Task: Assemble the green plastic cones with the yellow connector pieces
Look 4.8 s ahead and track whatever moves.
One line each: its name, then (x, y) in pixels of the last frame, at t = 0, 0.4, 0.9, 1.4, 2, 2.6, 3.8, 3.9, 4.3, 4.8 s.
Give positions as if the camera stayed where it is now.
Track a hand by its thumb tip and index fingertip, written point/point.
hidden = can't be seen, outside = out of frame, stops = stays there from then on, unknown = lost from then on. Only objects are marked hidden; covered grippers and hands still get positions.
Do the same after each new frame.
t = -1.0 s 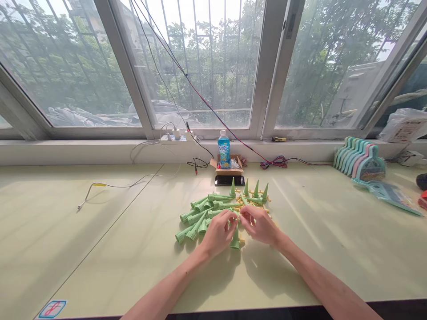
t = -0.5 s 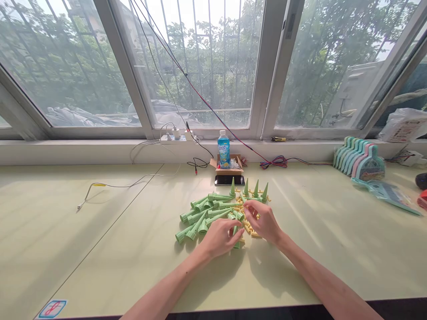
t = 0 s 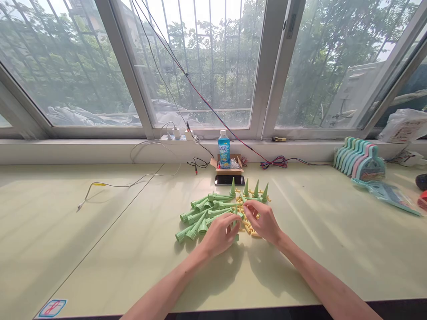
green plastic cone: (234, 234) (224, 218) stops
small yellow connector piece: (242, 205) (240, 208) (238, 209) (236, 211) stops
left hand: (239, 223)/(244, 225) (231, 211)/(235, 211) (232, 211)/(235, 210) (234, 214)/(238, 212) (235, 213)/(237, 215) stops
right hand: (246, 208)/(243, 211) (245, 210)/(243, 214) (243, 212)/(241, 217) (240, 216)/(238, 217) (239, 217)/(235, 219) (239, 218)/(239, 224) (239, 217)/(245, 227) (240, 216)/(248, 228) (238, 220)/(235, 219) (238, 217)/(241, 225)

